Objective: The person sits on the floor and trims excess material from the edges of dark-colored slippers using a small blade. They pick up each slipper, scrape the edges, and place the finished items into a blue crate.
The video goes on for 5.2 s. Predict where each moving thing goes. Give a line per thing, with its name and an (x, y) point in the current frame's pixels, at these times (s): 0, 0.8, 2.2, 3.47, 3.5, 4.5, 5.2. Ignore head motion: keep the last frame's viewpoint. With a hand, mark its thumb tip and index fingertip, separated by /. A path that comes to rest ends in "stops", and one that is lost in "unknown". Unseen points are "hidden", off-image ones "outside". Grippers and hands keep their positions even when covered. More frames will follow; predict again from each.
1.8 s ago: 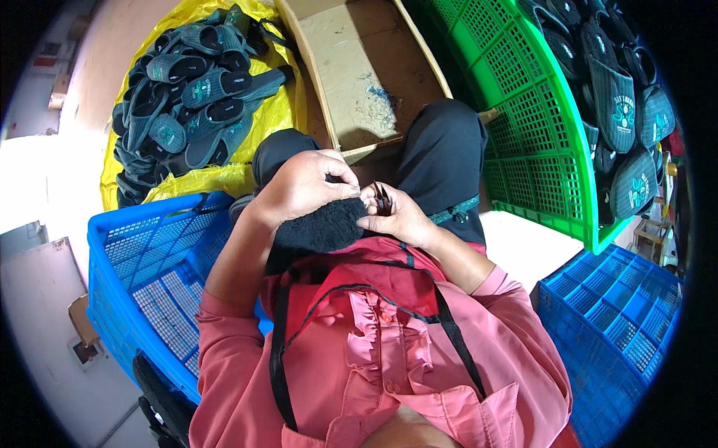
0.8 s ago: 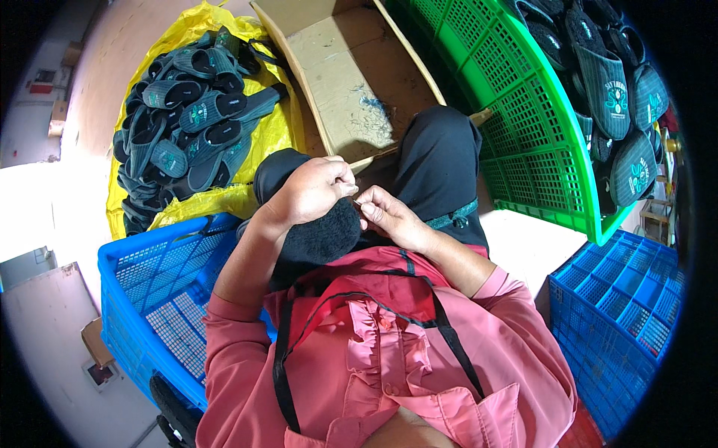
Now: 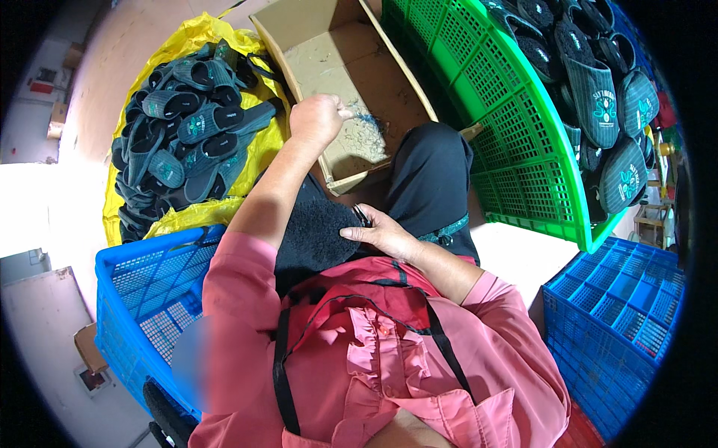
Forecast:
grey-green slipper with black fleece lining: (316, 224) (311, 201) (293, 213) (288, 214) (287, 214) (289, 189) (291, 229)
small metal thread snips: (361, 215) (395, 185) (305, 176) (317, 186) (316, 186) (368, 178) (327, 214)
left hand: (348, 114)/(339, 113) (245, 187)/(241, 179) (267, 195)/(259, 197) (274, 227)/(263, 230) (272, 227)/(261, 229) (266, 199)/(252, 196) (266, 218)/(258, 206)
right hand: (341, 234)/(338, 221) (369, 198)/(374, 184) (287, 207)/(291, 185) (290, 199)/(300, 190) (289, 199)/(300, 189) (337, 185)/(338, 195) (302, 238)/(315, 201)

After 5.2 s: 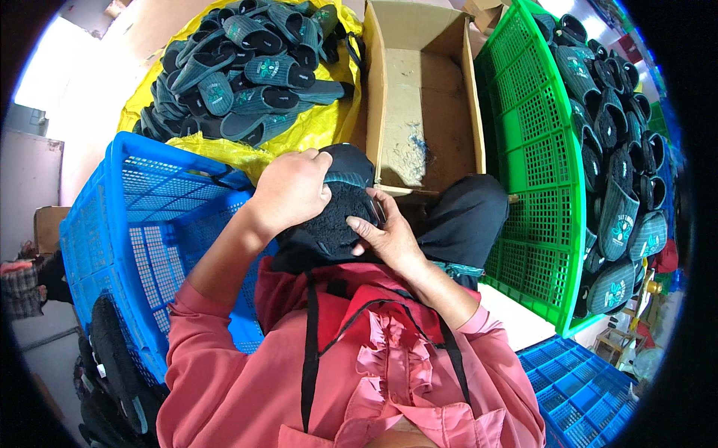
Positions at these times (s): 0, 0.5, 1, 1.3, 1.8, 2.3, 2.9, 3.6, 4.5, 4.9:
grey-green slipper with black fleece lining: (340, 207) (339, 206) (342, 205) (343, 216) (329, 202) (332, 179) (331, 164) (336, 147) (332, 137) (337, 148)
small metal thread snips: (378, 209) (377, 202) (371, 196) (393, 195) (380, 179) (378, 169) (379, 172) (379, 141) (365, 151) (417, 158)
left hand: (323, 185)/(321, 171) (341, 183)/(335, 173) (346, 198)/(346, 192) (344, 193)/(339, 187) (350, 237)/(345, 203) (350, 199)/(348, 183) (342, 191)/(341, 172) (354, 160)/(351, 164) (353, 139)/(349, 134) (362, 130)/(356, 124)
right hand: (349, 221)/(368, 193) (349, 206)/(361, 185) (344, 198)/(350, 181) (368, 200)/(368, 189) (358, 187)/(363, 183) (365, 181)/(366, 176) (363, 181)/(366, 175) (364, 143)/(363, 148) (356, 155)/(357, 158) (394, 154)/(392, 148)

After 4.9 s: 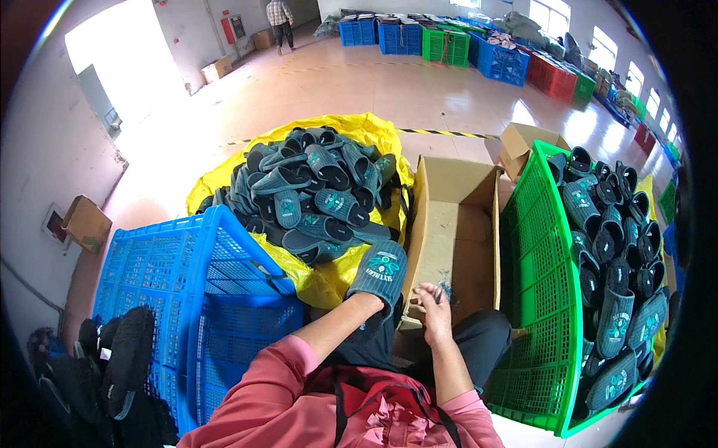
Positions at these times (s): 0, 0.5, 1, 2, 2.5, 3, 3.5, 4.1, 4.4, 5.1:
grey-green slipper with black fleece lining: (377, 280) (410, 316) (431, 308) (438, 322) (413, 304) (347, 183) (260, 157) (272, 168) (298, 185) (305, 193)
small metal thread snips: (438, 295) hidden hidden hidden (457, 322) (465, 317) (464, 317) (461, 314) (457, 313) (455, 312)
left hand: (398, 269)/(395, 264) (439, 317)/(446, 303) (402, 324)/(400, 297) (383, 338)/(402, 316) (394, 319)/(393, 321) (349, 191)/(352, 200) (265, 167)/(256, 172) (283, 184)/(271, 179) (307, 204)/(292, 196) (299, 172)/(282, 163)
right hand: (420, 290)/(420, 285) (452, 287)/(438, 291) (486, 285)/(472, 281) (493, 299)/(469, 295) (472, 299)/(458, 301) (466, 302)/(460, 302) (459, 307)/(457, 306) (454, 307)/(453, 310) (449, 307)/(448, 308) (446, 307)/(446, 307)

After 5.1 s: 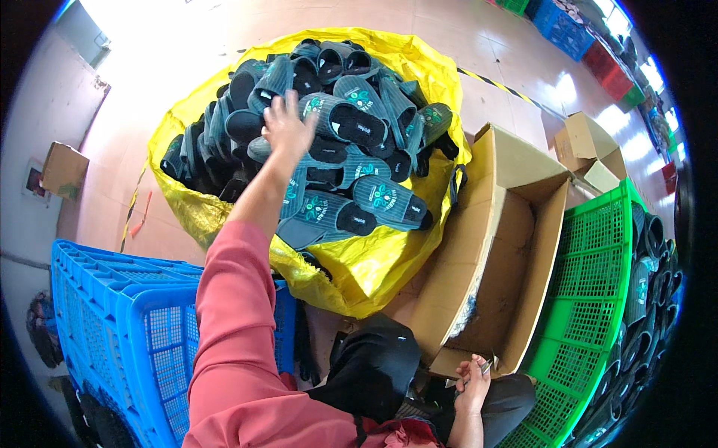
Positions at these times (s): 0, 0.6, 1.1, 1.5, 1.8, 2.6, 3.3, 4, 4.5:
small metal thread snips: (482, 367) (467, 363) (454, 372) (443, 376) (476, 377) (476, 355) (476, 367) stops
left hand: (308, 115)/(282, 97) (304, 181)/(296, 178) (344, 235)/(347, 230) (322, 399)/(321, 384) outside/(287, 446) outside (184, 447)/(160, 425) unknown
right hand: (475, 358)/(475, 356) (453, 361)/(453, 355) (447, 373)/(437, 365) (436, 378)/(426, 375) (464, 374)/(459, 375) (470, 352)/(462, 347) (465, 360)/(460, 367) stops

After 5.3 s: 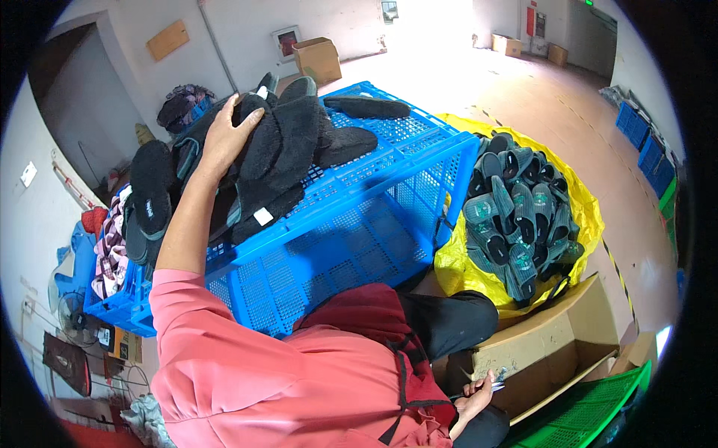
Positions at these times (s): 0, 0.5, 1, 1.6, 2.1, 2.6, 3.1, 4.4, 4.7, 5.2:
small metal thread snips: (492, 384) (491, 386) (482, 380) (471, 376) (465, 377) (462, 380) (470, 359) (464, 354) (457, 372) (456, 375)
inside-out black fleece slipper with white tag: (238, 125) (234, 101) (498, 273) (464, 321) (458, 313) (455, 320) (456, 319) (456, 313) (450, 319) (458, 327)
left hand: (260, 113)/(236, 99) (222, 72)/(216, 67) (498, 268)/(506, 264) (457, 324)/(477, 315) (465, 350)/(474, 354) (482, 345)/(480, 341) (483, 347)/(478, 342) (485, 346)/(479, 341) (493, 349)/(488, 344) (530, 362)/(545, 364)
right hand: (494, 374)/(489, 373) (492, 375)/(483, 381) (481, 376)/(480, 362) (453, 362)/(472, 356) (449, 359)/(467, 355) (447, 364)/(462, 359) (467, 365)/(464, 368) (460, 358)/(463, 363) (440, 357)/(457, 358) (440, 359)/(450, 362)

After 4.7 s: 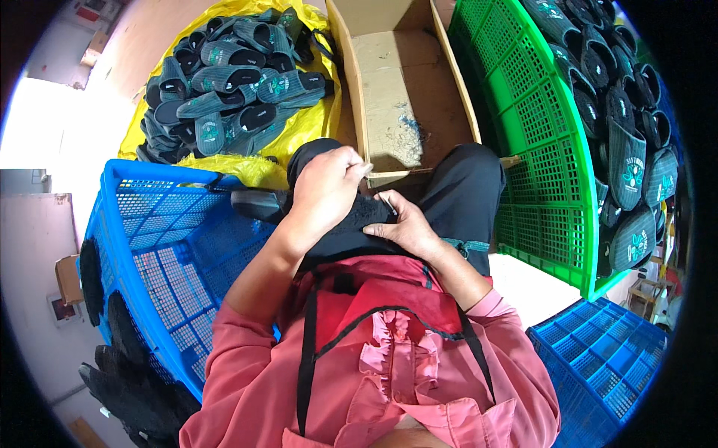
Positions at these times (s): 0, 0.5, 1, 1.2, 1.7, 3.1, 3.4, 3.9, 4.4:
small metal thread snips: (389, 207) (394, 206) (407, 203) (404, 208) (404, 210) (437, 170) (434, 168) (427, 155) (426, 142)
inside-out black fleece slipper with white tag: (316, 213) (329, 201) (332, 185) (327, 189) (328, 189) (356, 125) (350, 138) (368, 161) (371, 173)
left hand: (366, 166)/(357, 170) (402, 104)/(412, 82) (274, 180)/(263, 174) (302, 200)/(294, 192) (322, 200)/(321, 184) (316, 145)/(329, 135) (321, 152)/(334, 147) (339, 172)/(353, 166) (343, 178)/(349, 183)
right hand: (364, 230)/(371, 204) (367, 228)/(374, 212) (381, 212)/(388, 199) (381, 215)/(388, 203) (380, 222)/(387, 203) (420, 168)/(418, 160) (417, 166)/(413, 159) (396, 158)/(398, 149) (397, 145)/(400, 141)

